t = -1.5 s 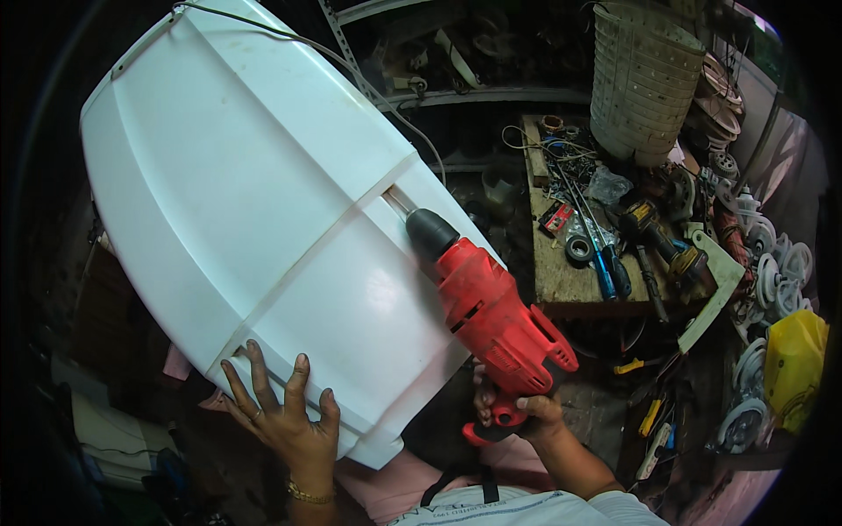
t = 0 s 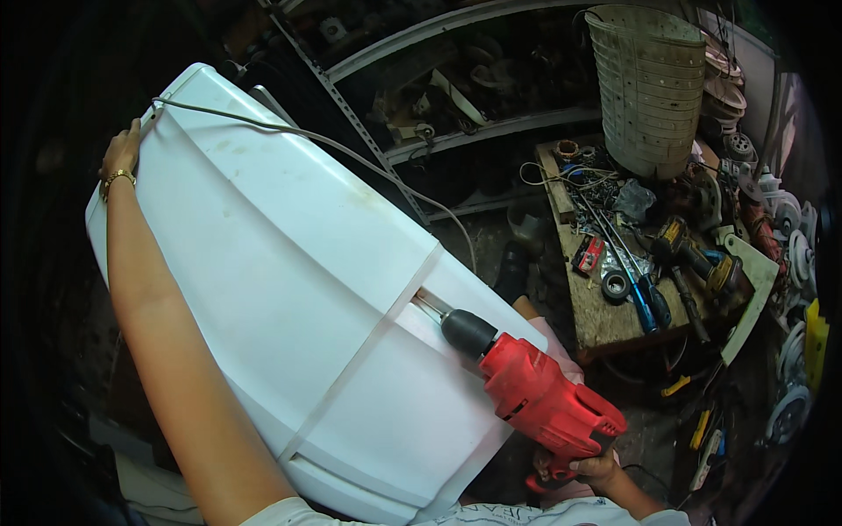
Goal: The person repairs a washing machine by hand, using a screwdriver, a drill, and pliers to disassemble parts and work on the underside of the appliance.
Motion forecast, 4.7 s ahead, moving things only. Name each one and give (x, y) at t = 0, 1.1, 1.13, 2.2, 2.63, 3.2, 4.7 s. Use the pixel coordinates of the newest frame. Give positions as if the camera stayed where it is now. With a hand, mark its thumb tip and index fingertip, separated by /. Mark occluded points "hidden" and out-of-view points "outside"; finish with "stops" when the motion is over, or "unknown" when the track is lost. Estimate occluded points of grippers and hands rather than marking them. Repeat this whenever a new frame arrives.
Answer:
red electric drill: (539, 394) (535, 390) (535, 390) (612, 341) (607, 268) (609, 276) (609, 276)
long screwdriver with black and blue handle: (628, 258) (628, 258) (628, 258) (628, 258) (628, 258) (634, 263) (504, 370)
right hand: (569, 472)/(547, 438) (572, 470)/(550, 427) (572, 470)/(549, 427) (621, 431)/(648, 339) (609, 318)/(606, 266) (643, 292)/(652, 276) (571, 414)/(558, 407)

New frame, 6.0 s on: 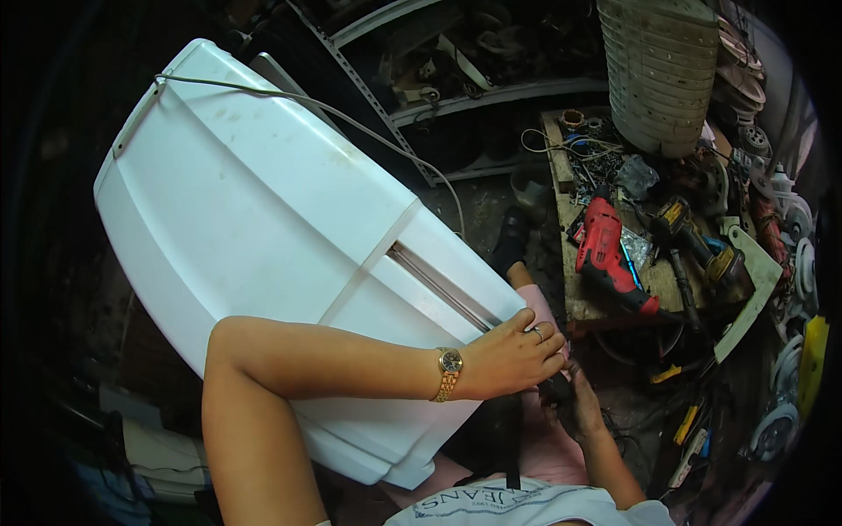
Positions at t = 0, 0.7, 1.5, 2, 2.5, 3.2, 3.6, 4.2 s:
long screwdriver with black and blue handle: (484, 325) (478, 321) (476, 321) (471, 331) (486, 356) (475, 334) (465, 330) (468, 330)
left hand: (535, 369)/(546, 353) (528, 362)/(539, 352) (521, 356)/(527, 340) (507, 329)/(504, 322) (492, 311)/(490, 304) (379, 246)/(392, 240) (386, 247)/(389, 242) (379, 253)/(388, 245)
right hand: (589, 363)/(568, 363) (548, 391)/(561, 365) (545, 381)/(562, 362) (530, 371)/(529, 344) (519, 348)/(522, 333) (498, 327)/(509, 318) (486, 318)/(497, 311) (478, 294)/(485, 289)

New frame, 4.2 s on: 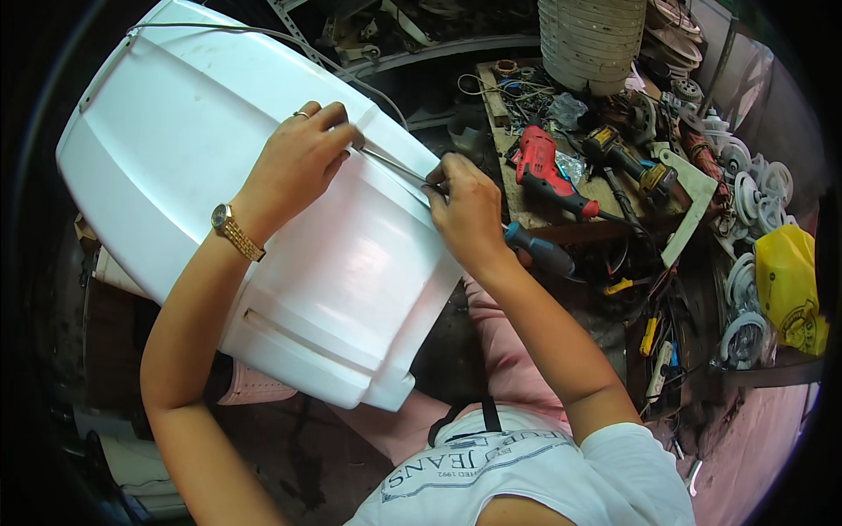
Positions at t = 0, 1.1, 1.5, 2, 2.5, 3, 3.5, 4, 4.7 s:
long screwdriver with black and blue handle: (434, 187) (541, 269) (538, 277) (470, 225) (435, 214) (438, 204) (438, 189) (496, 195) (432, 273)
left hand: (343, 151)/(352, 143) (358, 146)/(341, 120) (362, 141)/(367, 143) (336, 129)/(357, 121) (332, 140)/(357, 138) (335, 140)/(354, 140) (349, 138)/(358, 134) (363, 139)/(361, 132) (488, 312)/(498, 299)
right hand: (433, 187)/(439, 181) (528, 279)/(525, 282) (531, 292)/(529, 291) (486, 234)/(484, 225) (446, 219)/(449, 215) (446, 210)/(451, 202) (443, 193)/(449, 184) (454, 179)/(462, 163) (489, 231)/(501, 158)

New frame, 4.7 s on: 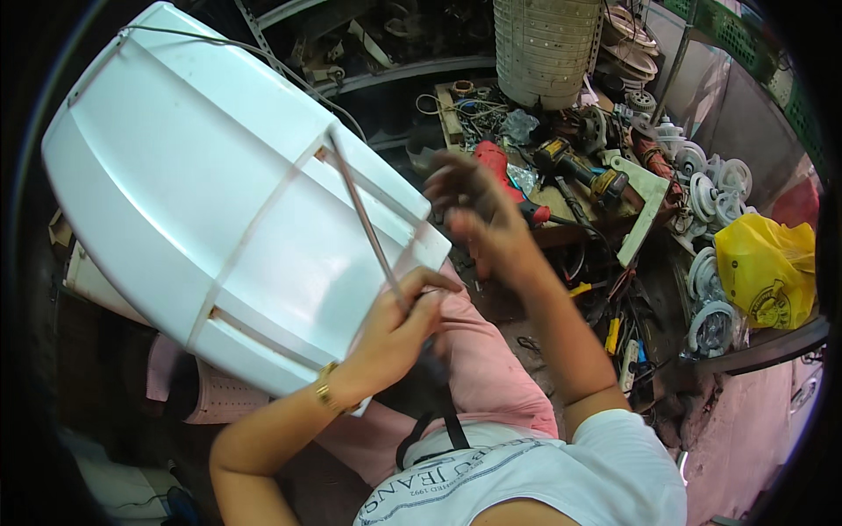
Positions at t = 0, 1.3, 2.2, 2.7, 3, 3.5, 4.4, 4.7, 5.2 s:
red electric drill: (497, 171) (342, 408) (333, 386) (324, 390) (325, 389) (322, 390) stops
long screwdriver with black and blue handle: (387, 270) (227, 370) (248, 372) (260, 372) (270, 379) (283, 380) (288, 376) stops
left hand: (441, 304)/(451, 294) (244, 358)/(221, 345) unknown
right hand: (439, 229)/(451, 164) (419, 426)/(392, 386) (424, 416)/(388, 363) (417, 420)/(382, 362) stops

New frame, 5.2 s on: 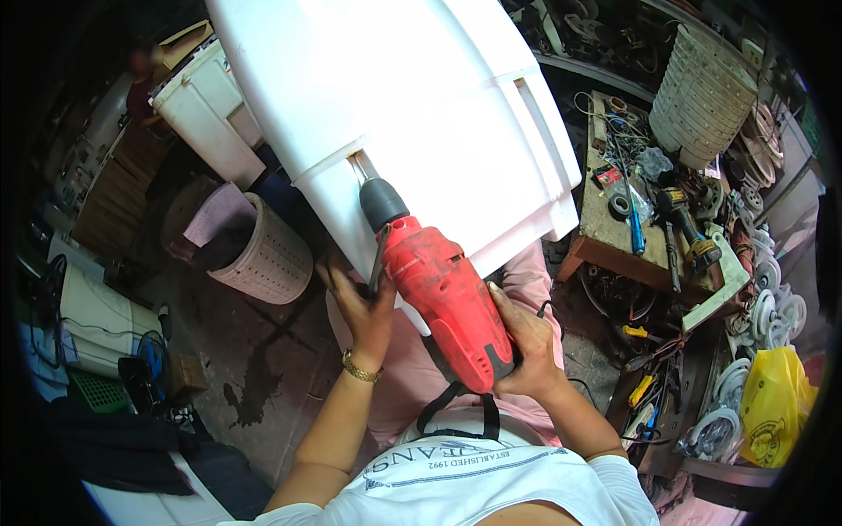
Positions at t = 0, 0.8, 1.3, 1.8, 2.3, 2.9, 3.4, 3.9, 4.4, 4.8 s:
red electric drill: (438, 289) (438, 286) (438, 284) (440, 285) (599, 252) (633, 192) (635, 201) stops
long screwdriver with black and blue handle: (376, 271) (381, 275) (382, 278) (383, 275) (303, 290) (409, 258) (546, 196) (449, 273) (435, 270) (428, 271)
left hand: (394, 272)/(340, 243) (393, 271)/(343, 245) (393, 272)/(342, 243) (395, 277)/(342, 247) (331, 269)/(316, 249) (411, 258)/(436, 264) (561, 208)/(576, 220) (386, 230)/(308, 188) (399, 225)/(316, 189) (385, 232)/(332, 207)
right hand: (481, 362)/(494, 285) (480, 360)/(497, 282) (481, 361)/(497, 282) (481, 363)/(496, 283) (593, 328)/(631, 273) (628, 225)/(648, 190) (578, 284)/(583, 229) (486, 353)/(487, 318) (471, 347)/(471, 313) (468, 339)/(469, 323)

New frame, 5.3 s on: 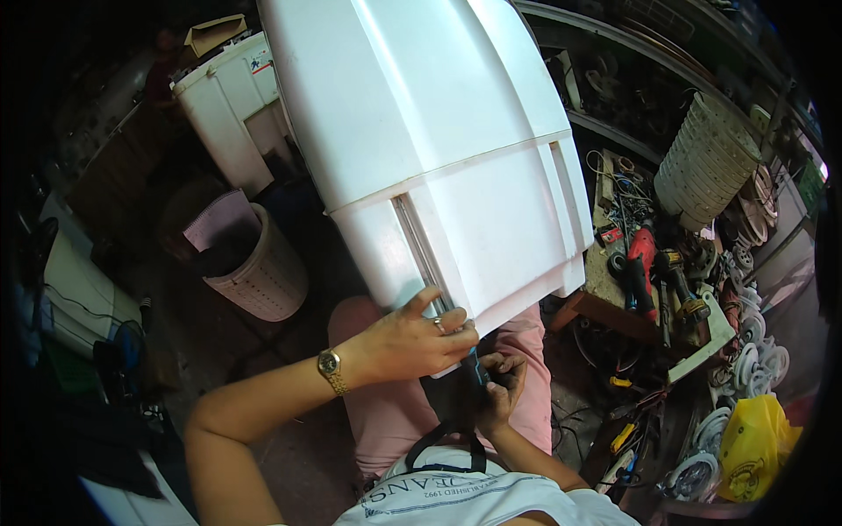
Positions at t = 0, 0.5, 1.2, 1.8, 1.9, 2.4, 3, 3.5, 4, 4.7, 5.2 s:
long screwdriver with black and blue handle: (443, 316) (439, 302) (444, 314) (448, 310) (449, 299) (451, 289) (448, 305) (454, 312) (449, 313) (447, 289) (589, 364)
left hand: (457, 344)/(463, 336) (459, 359)/(465, 350) (481, 375)/(494, 366) (489, 364)/(493, 360) (482, 353)/(483, 349) (474, 345)/(481, 333) (442, 314)/(444, 306) (441, 292)/(439, 288) (395, 221)/(402, 213) (390, 199)/(385, 196) (403, 206)/(395, 194)
right hand: (487, 382)/(500, 364) (488, 386)/(480, 376) (507, 386)/(490, 361) (489, 391)/(481, 370) (483, 391)/(491, 359) (484, 363)/(470, 348) (456, 346)/(454, 338) (463, 333)/(458, 336) (450, 322)/(445, 320) (439, 299)/(449, 295) (571, 355)/(565, 356)

